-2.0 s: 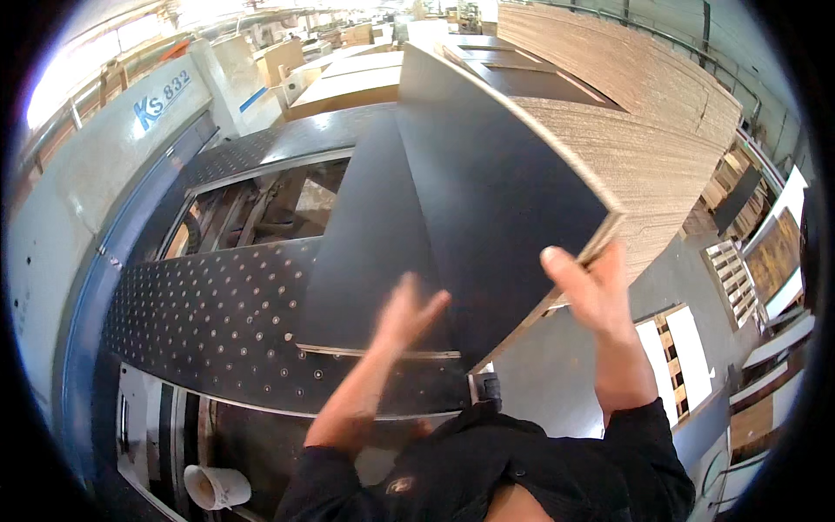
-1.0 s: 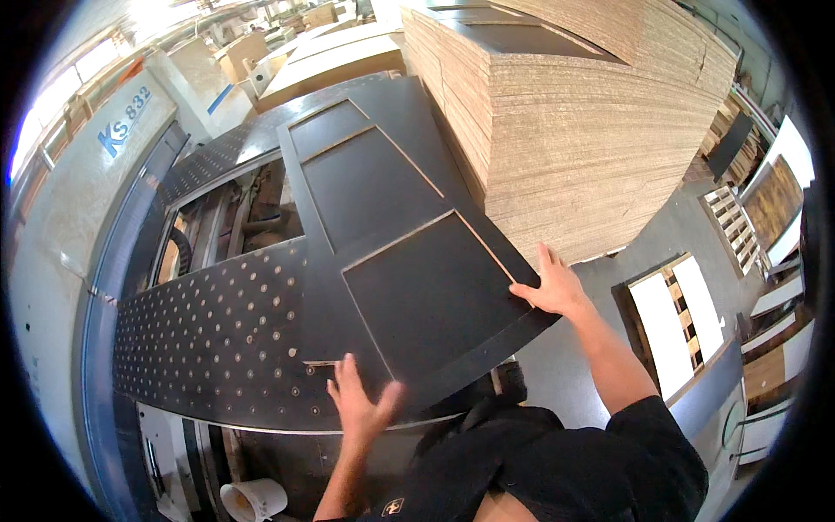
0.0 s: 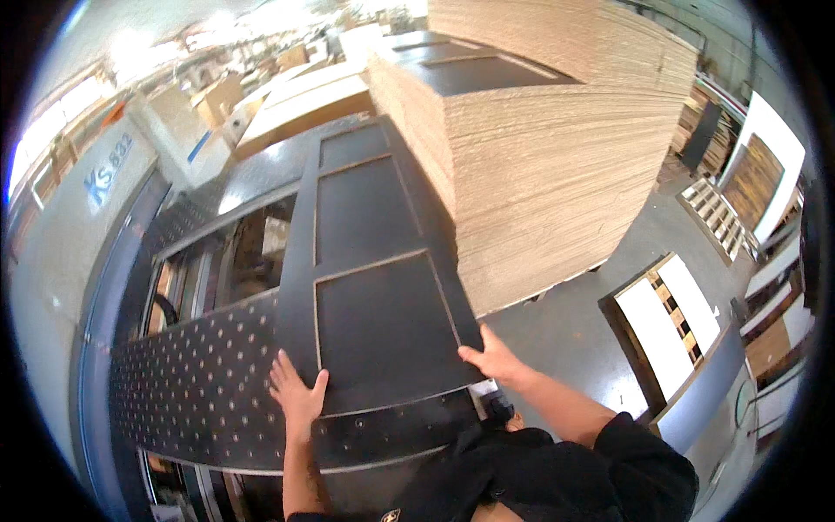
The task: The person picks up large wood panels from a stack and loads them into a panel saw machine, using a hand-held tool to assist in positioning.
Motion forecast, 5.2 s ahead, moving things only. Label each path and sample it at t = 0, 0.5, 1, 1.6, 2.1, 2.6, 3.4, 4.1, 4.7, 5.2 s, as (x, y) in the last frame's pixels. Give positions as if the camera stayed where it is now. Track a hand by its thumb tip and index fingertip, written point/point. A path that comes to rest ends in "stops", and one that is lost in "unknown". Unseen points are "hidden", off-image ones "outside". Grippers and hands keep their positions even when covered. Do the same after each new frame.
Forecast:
black door panel with three recesses: (372, 254) (358, 233) (371, 227) (444, 213) stops
black door panel with three recesses: hidden hidden hidden outside outside (612, 9) (695, 60) (610, 53) (574, 32) (466, 39)
left hand: (324, 375)/(281, 353) (294, 356)/(262, 347) (308, 353)/(276, 348) (344, 365)/(309, 366) (398, 428)/(363, 433) (589, 164)/(539, 69) (648, 146)/(680, 85) (579, 193)/(600, 135) (634, 96)/(536, 21) unknown
right hand: (460, 349)/(471, 323) (428, 342)/(449, 319) (423, 330)/(439, 307) (580, 6)/outside (567, 9)/outside (616, 22)/(626, 3) (769, 91)/(743, 68) (696, 42)/(693, 34) unknown

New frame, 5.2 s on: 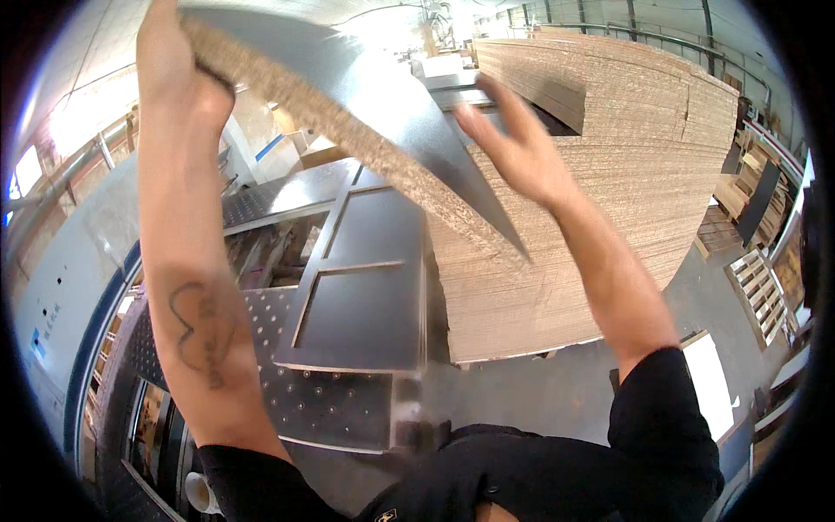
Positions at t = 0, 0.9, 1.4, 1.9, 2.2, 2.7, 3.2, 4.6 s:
black door panel with three recesses: (365, 111) (341, 224) (354, 238) (360, 263) (352, 266) (351, 283) stops
left hand: outside (250, 319)/(259, 307) (259, 314)/(262, 303) (269, 341)/(270, 338) (290, 341)/(285, 336) (276, 424)/(260, 422) outside unknown
right hand: (449, 114)/(474, 83) (396, 211)/(394, 222) (420, 275)/(426, 278) (419, 323)/(436, 320) (420, 317)/(421, 320) (492, 389)/(493, 396) (414, 411)/(412, 414) (412, 390)/(412, 390)

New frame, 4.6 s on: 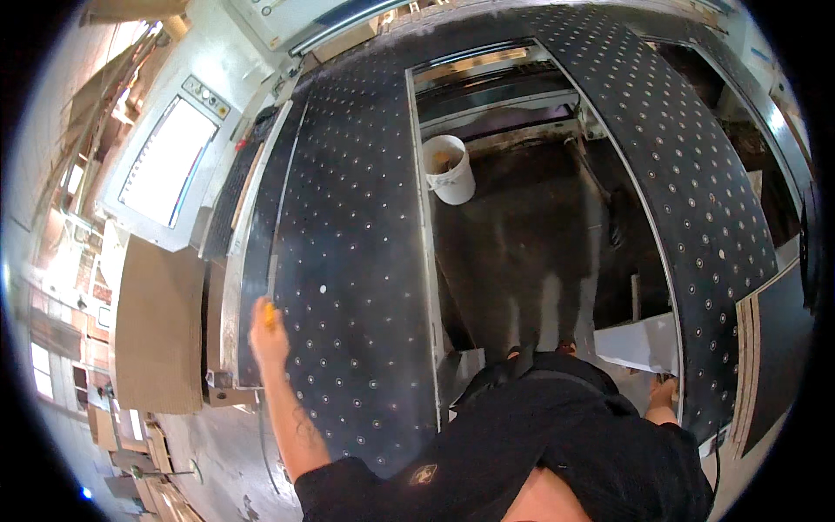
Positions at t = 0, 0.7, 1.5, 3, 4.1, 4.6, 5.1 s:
yellow-handled screwdriver: (270, 308) (279, 173) (346, 176) (282, 195) (330, 250) (238, 360) (217, 397)
left hand: (273, 315)/(259, 302) (284, 184)/(271, 186) (348, 188)/(335, 182) (286, 217)/(274, 203) (332, 266)/(325, 245) (248, 363)/(231, 354) (222, 388)/(210, 390)
right hand: (672, 376)/(669, 372) (650, 375)/(656, 372) (653, 377)/(652, 378) (610, 307)/(608, 310) (601, 309)/(599, 312) (597, 310)/(599, 312) (605, 308)/(607, 308)

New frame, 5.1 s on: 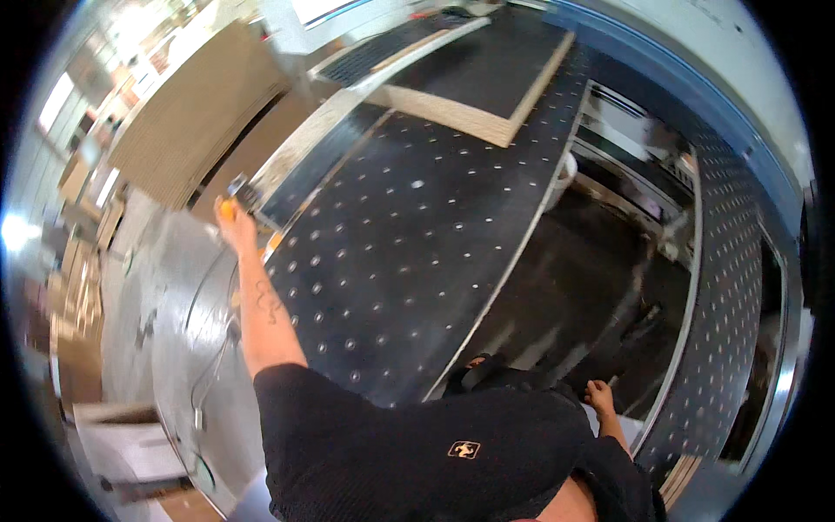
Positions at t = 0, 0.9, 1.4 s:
left hand: (239, 200)/(224, 195) (581, 363)/(605, 337) (680, 422)/(688, 403)
right hand: (590, 385)/(590, 387) (563, 406)/(567, 398) unknown

